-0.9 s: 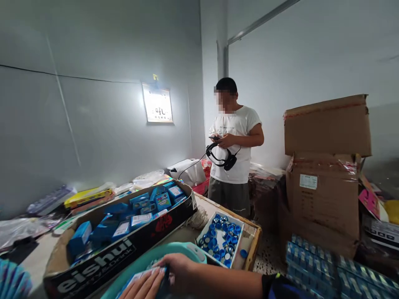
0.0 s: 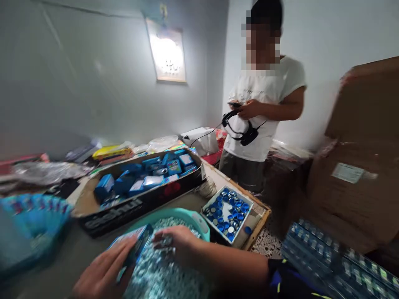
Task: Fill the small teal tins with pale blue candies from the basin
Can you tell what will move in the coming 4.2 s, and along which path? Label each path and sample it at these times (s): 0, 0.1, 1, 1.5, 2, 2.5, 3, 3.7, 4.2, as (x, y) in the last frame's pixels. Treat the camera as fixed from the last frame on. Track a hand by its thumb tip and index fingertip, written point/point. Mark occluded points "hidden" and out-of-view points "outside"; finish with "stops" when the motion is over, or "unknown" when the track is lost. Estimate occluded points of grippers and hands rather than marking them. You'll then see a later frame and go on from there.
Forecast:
small teal candy tin: (126, 254) (122, 257) outside stops
right hand: (160, 235)/(156, 238) (160, 243)/(154, 245) (162, 286)/(160, 277) (168, 276)/(169, 276) (166, 270)/(164, 275) (153, 275)/(150, 281) (76, 291)/outside (71, 280)/(64, 283) (115, 263)/(111, 265)

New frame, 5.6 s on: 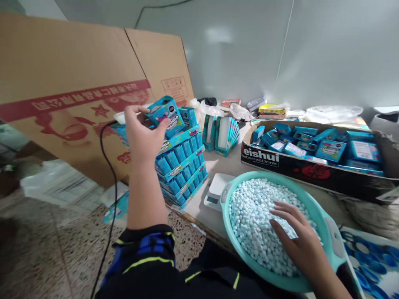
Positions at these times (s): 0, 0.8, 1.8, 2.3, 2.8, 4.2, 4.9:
small teal candy tin: (166, 117) (168, 132) (175, 123) (174, 123) (174, 122) hidden hidden
left hand: (169, 121)/(149, 111) (169, 138)/(160, 123) (169, 144)/(162, 151) (162, 150)/(161, 155) (171, 157)/(164, 149) (248, 197)/(249, 186) (263, 217)/(268, 212)
right hand: (274, 221)/(269, 215) (200, 139)/(205, 128) (172, 120)/(173, 115) (171, 129)/(174, 111) (174, 126)/(172, 110) (357, 142)/(354, 144) (285, 152)/(290, 139)

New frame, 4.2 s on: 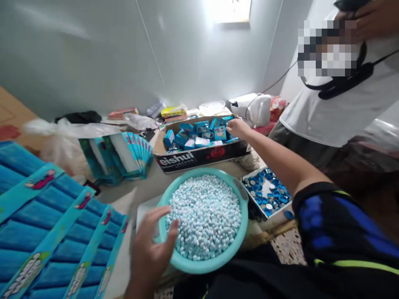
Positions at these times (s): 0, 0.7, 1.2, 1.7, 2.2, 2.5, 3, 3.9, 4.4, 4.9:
small teal candy tin: hidden (202, 138) (194, 126) (181, 189) (154, 174) (177, 186) (191, 186) (188, 195) (175, 183) (181, 186)
left hand: (177, 220)/(173, 207) (202, 221)/(203, 214) (193, 214)/(191, 201) (185, 191)/(170, 180) (146, 169)/(150, 167) (179, 178)/(170, 179) (196, 201)/(193, 172) (196, 199)/(185, 179) (185, 181)/(169, 180) (188, 182)/(177, 174)
right hand: (226, 128)/(227, 130) (198, 150)/(197, 139) (193, 136)/(191, 114) (195, 173)/(198, 180) (190, 207)/(192, 192) (196, 225)/(194, 203) (197, 214)/(195, 204) unknown

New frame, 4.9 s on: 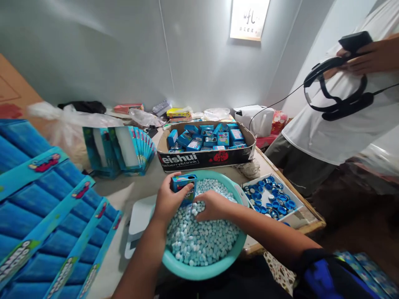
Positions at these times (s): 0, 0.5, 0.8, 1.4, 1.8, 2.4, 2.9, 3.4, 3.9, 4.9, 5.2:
small teal candy tin: (185, 187) (200, 183) (202, 189) (208, 188) (206, 188) (204, 190) (205, 193) (205, 192) (205, 192) (208, 191) (209, 189)
left hand: (192, 184)/(181, 174) (207, 182)/(201, 174) (212, 190)/(209, 178) (214, 193)/(213, 181) (213, 194)/(207, 180) (210, 194)/(208, 184) (203, 185)/(208, 181) (208, 183)/(201, 185) (208, 183)/(203, 185) (215, 192)/(211, 184) (215, 193)/(212, 181)
right hand: (196, 219)/(192, 207) (199, 185)/(200, 179) (202, 164)/(204, 164) (208, 161)/(213, 170) (207, 164)/(210, 175) (199, 182)/(212, 186) (205, 172)/(206, 177) (208, 171)/(202, 178) (220, 171)/(200, 181) (213, 186)/(210, 177) (220, 180)/(214, 175)

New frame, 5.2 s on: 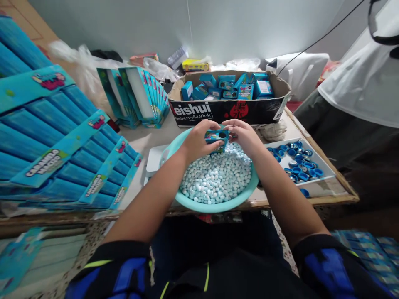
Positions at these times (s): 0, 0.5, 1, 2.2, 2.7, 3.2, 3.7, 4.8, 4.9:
small teal candy tin: (216, 140) (209, 138) (210, 137) (213, 137) (216, 140) (209, 145) (208, 134) (146, 130) (134, 144)
left hand: (222, 144)/(220, 130) (215, 141)/(208, 120) (216, 142)/(212, 130) (222, 144)/(219, 133) (225, 145)/(221, 134) (218, 145)/(216, 137) (218, 140)/(213, 130) (163, 131)/(150, 122) (145, 142)/(132, 136)
right hand: (229, 130)/(223, 126) (220, 157)/(222, 159) (216, 164)/(222, 164) (221, 107)/(224, 118) (224, 109)/(227, 119) (218, 115)/(213, 128) (221, 113)/(215, 119) (212, 144)/(210, 130) (206, 173)/(200, 158)

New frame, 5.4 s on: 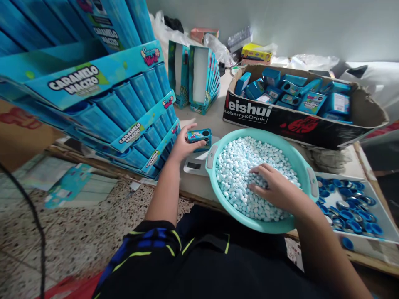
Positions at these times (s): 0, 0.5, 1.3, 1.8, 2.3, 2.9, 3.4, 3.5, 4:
small teal candy tin: (199, 140) (201, 140) (201, 142) (254, 124) (262, 142) (268, 148) (272, 151) (269, 148) (270, 155)
handful of pale blue candies: hidden hidden hidden hidden (290, 159) (286, 138) (289, 140) (287, 137) (290, 144)
left hand: (207, 143)/(198, 127) (171, 129)/(187, 123) (206, 146)/(198, 139) (251, 137)/(248, 114) (262, 150)/(267, 135) (272, 160)/(274, 142) (276, 159)/(276, 144) (275, 159)/(275, 144) (272, 164)/(275, 149)
right hand: (250, 184)/(248, 175) (267, 168)/(263, 168) (256, 196)/(256, 178) (259, 184)/(254, 175) (278, 157)/(277, 157) (296, 118)/(293, 121) (301, 117)/(295, 125) (302, 119)/(296, 126) (304, 124)/(300, 129)

